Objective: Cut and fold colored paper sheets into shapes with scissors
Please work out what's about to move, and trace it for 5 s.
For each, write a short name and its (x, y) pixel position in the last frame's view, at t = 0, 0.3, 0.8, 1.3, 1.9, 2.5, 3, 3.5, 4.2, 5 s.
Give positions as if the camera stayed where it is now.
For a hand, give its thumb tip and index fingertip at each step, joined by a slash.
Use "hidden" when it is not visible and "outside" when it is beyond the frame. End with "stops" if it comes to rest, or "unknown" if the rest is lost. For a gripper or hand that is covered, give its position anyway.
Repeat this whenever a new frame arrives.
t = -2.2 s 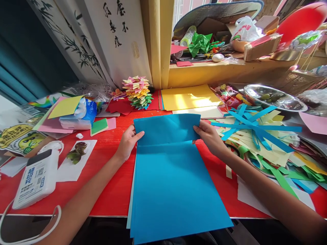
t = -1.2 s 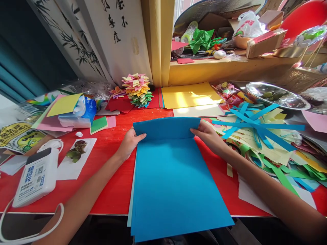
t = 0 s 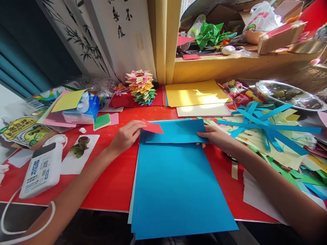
long blue paper strip: (176, 131) (177, 132) (177, 131) (175, 126) (174, 129) (175, 128) (197, 127) (202, 126) (200, 127) (204, 126)
red paper square: (153, 128) (157, 135) (158, 134) (153, 128) (154, 131) (154, 131) (172, 133) (174, 136) stops
left hand: (140, 129)/(146, 126) (146, 137)/(153, 136) (149, 138)/(151, 138) (148, 130)/(145, 129) (150, 134)/(147, 131) (150, 134)/(147, 134) (172, 136)/(167, 137) (170, 141)/(166, 122) (170, 141)/(167, 124) (169, 138)/(167, 138)
right hand: (194, 135)/(193, 133) (194, 135)/(192, 133) (195, 135)/(196, 134) (199, 129)/(192, 127) (196, 134)/(188, 128) (198, 130)/(193, 125) (185, 138)/(180, 144) (184, 139)/(181, 148) (185, 141)/(181, 147) (185, 141)/(180, 150)

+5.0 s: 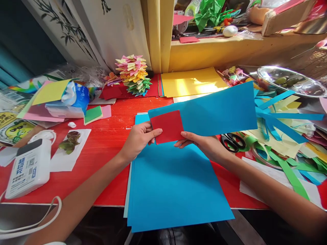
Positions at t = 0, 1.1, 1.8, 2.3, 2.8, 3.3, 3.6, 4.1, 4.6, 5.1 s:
long blue paper strip: (202, 116) (164, 110) (162, 98) (164, 99) (162, 100) (162, 92) (165, 90) (174, 92) stops
red paper square: (167, 127) (148, 120) (143, 114) (144, 115) (143, 116) (140, 114) (141, 115) (146, 118) stops
black-handled scissors: (228, 140) (228, 140) (220, 132) (219, 129) (242, 118) (188, 143) (171, 136) (169, 137) (165, 139) (165, 140)
left hand: (165, 130)/(162, 130) (154, 121)/(155, 123) (150, 117)/(151, 120) (150, 120)/(148, 121) (151, 119)/(150, 122) (147, 118)/(131, 132) (148, 121)/(127, 137) (152, 124)/(133, 139) stops
right hand: (181, 133)/(177, 142) (229, 130)/(232, 131) (226, 137)/(225, 133) (225, 133)/(217, 121) (242, 121)/(232, 109) (186, 152)/(185, 146) (171, 145)/(168, 141) (172, 147)/(167, 141) (169, 147)/(169, 143) (167, 148)/(168, 145)

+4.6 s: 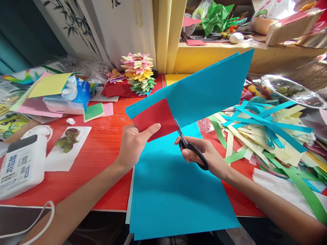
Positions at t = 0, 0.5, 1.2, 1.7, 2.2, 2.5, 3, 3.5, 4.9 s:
long blue paper strip: (190, 95) (191, 95) (195, 100) (198, 100) (198, 101) (194, 102) (194, 105) (190, 110) (185, 116)
red paper square: (155, 120) (156, 120) (159, 124) (158, 124) (159, 124) (159, 124) (161, 127) (162, 128) (164, 130)
left hand: (161, 126)/(139, 142) (161, 127)/(140, 141) (164, 129)/(157, 136) (165, 130)/(142, 143) (164, 131)/(140, 144) (166, 130)/(157, 136) (166, 131)/(159, 136) (167, 132)/(158, 140) (170, 133)/(170, 133)
right hand: (179, 151)/(177, 147) (177, 152)/(176, 148) (177, 153)/(178, 148) (178, 150)/(176, 150) (179, 150)/(179, 154) (176, 151)/(178, 150) (177, 151)/(182, 154) (180, 149)/(183, 156) (181, 148)/(185, 154)

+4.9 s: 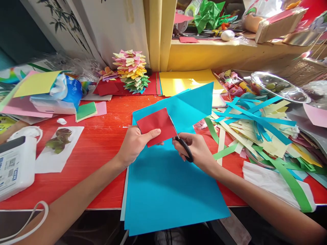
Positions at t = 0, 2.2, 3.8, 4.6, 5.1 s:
long blue paper strip: (176, 113) (177, 120) hidden (180, 122) (184, 122)
red paper square: (156, 127) (161, 133) (163, 135) (166, 138) (169, 141)
black-handled scissors: (179, 140) (183, 139) (183, 138) (185, 137) (185, 136)
left hand: (162, 129)/(163, 130) (166, 137)/(165, 141) unknown
right hand: (174, 144)/(177, 150) (168, 140)/(179, 150) (169, 141)/(182, 151) (170, 138)/(183, 148) (170, 137)/(184, 146)

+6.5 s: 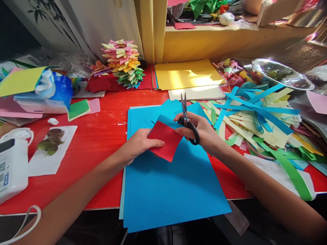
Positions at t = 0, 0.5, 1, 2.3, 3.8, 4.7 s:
red paper square: (165, 141) (162, 124) (144, 116) stops
black-handled scissors: (186, 121) (192, 118) (189, 122) (179, 139) stops
small blue paper piece: (169, 127) (168, 121) (150, 114) stops
left hand: (168, 142)/(166, 138) (161, 127)/(162, 122) (157, 123)/(158, 129) (154, 124)/(155, 126) (155, 123)/(159, 128) (156, 123)/(159, 131)
right hand: (176, 130)/(175, 122) (178, 126)/(178, 114) (175, 129)/(177, 130) (167, 147)/(166, 142) (165, 146)/(165, 142) (166, 145)/(169, 148)

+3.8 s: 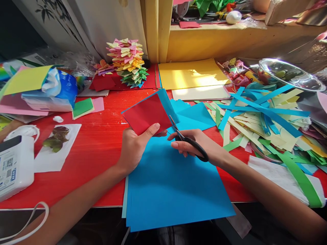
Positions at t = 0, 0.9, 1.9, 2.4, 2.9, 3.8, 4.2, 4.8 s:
red paper square: (147, 116) (148, 117) (150, 119) (152, 121) (153, 122) (156, 125) (158, 126) (161, 127)
small blue paper piece: (152, 114) (152, 114) (154, 116) (155, 118) (157, 119) (160, 122) (162, 123) (164, 125)
left hand: (160, 123)/(163, 128) (160, 123)/(163, 131) (162, 126)/(165, 133) (164, 127)/(166, 132) (165, 129)/(166, 135) (168, 132)/(168, 143) (169, 133)/(168, 144) (173, 134)/(171, 147)
right hand: (170, 146)/(168, 142) (170, 145)/(173, 148) (169, 145)/(173, 147) (168, 142)/(175, 147) (168, 142)/(176, 147) (167, 143)/(181, 147) (167, 140)/(181, 146) (170, 136)/(180, 144)

